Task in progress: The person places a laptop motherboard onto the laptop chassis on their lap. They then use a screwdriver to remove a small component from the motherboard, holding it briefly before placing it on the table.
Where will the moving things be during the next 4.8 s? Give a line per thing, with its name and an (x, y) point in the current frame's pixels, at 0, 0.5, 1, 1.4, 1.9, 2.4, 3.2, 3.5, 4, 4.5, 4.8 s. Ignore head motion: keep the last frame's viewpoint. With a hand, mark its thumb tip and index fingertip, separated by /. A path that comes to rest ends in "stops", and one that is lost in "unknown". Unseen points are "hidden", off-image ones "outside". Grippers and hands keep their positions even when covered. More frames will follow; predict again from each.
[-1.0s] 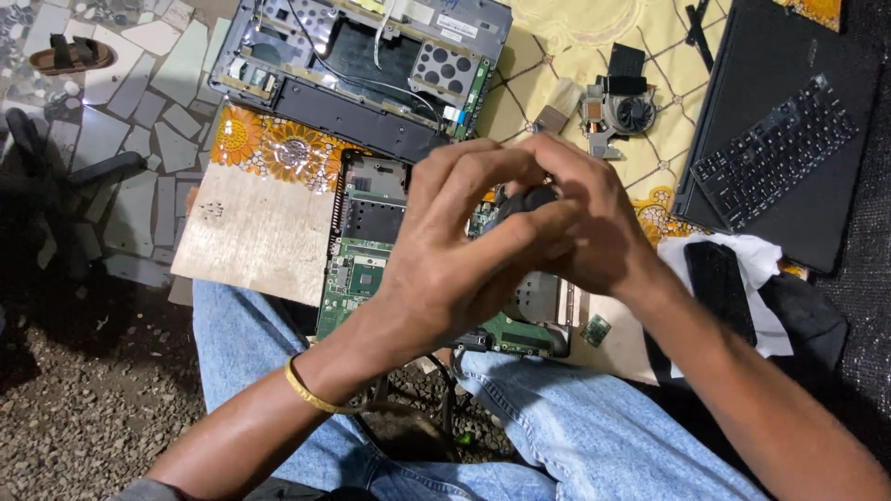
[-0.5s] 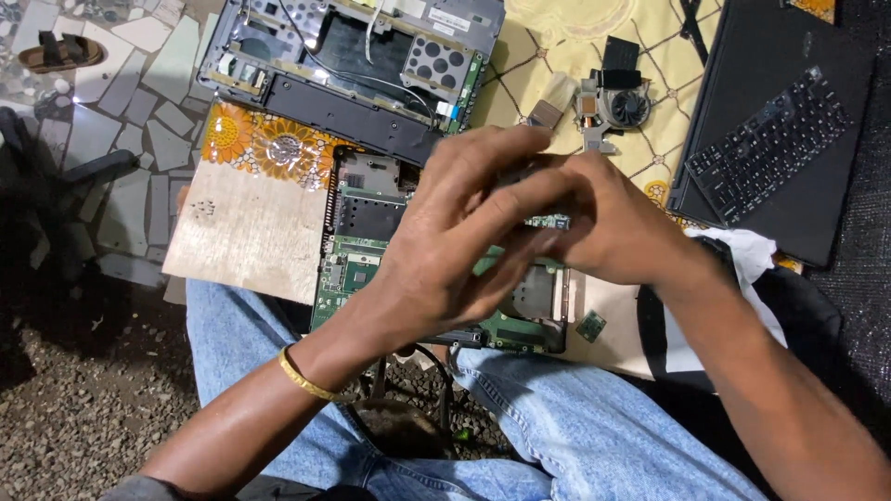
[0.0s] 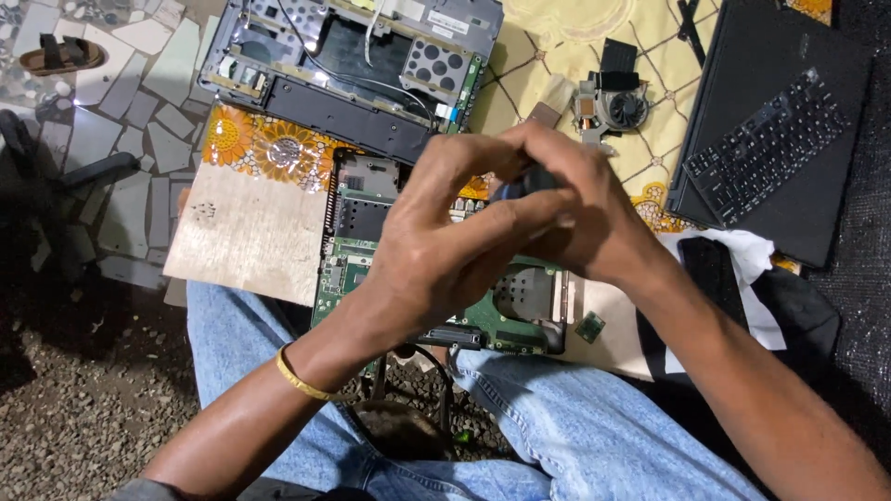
blue-handled screwdriver: (526, 188) (518, 187) (510, 186) (508, 181) (505, 175) hidden hidden hidden hidden hidden hidden
left hand: (541, 218)/(557, 195) (526, 225)/(543, 187) (545, 224)/(529, 198) (534, 212)/(540, 176) (536, 221)/(533, 160) (523, 217)/(552, 177) (523, 251)/(562, 197) (529, 237)/(572, 185) (543, 244)/(552, 191) (536, 243)/(546, 190) (539, 243)/(541, 196)
right hand: (493, 207)/(497, 173) (500, 287)/(482, 245) (499, 230)/(488, 199) (463, 228)/(488, 157) (500, 230)/(502, 211) (495, 214)/(494, 193) (522, 258)/(519, 244) (502, 280)/(478, 200) (499, 243)/(525, 225) (480, 230)/(486, 200) (496, 215)/(496, 203)

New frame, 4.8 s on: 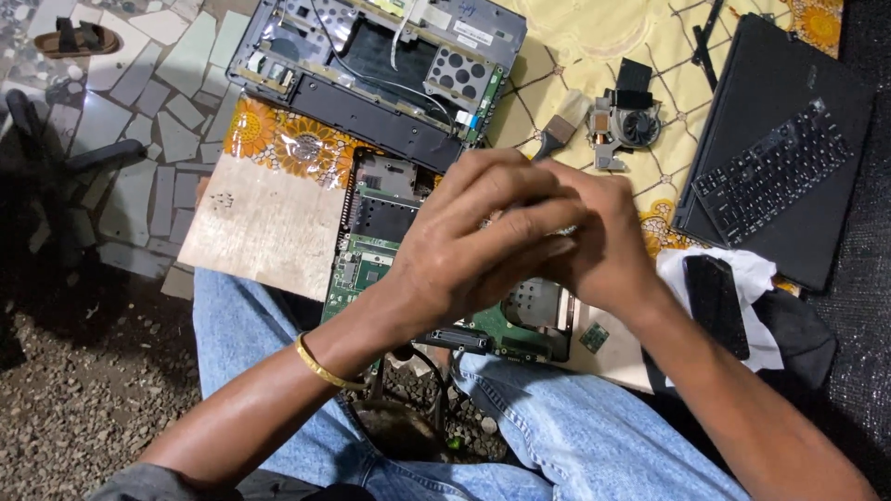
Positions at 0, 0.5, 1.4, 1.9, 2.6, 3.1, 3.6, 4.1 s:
blue-handled screwdriver: hidden hidden (201, 241) (297, 245) (300, 241) (327, 253) stops
left hand: (564, 248)/(571, 203) (545, 222)/(566, 176) (178, 241)/(112, 260) (289, 265)/(274, 255) (296, 268)/(275, 252) (319, 263)/(316, 250) (293, 246)/(298, 238) (301, 247)/(300, 239)
right hand: (518, 220)/(519, 208) (506, 234)/(518, 196) (479, 265)/(475, 221) (467, 252)/(471, 232) (467, 243)/(482, 227) (538, 198)/(546, 205) (562, 222)/(570, 221) (560, 228)/(569, 222)

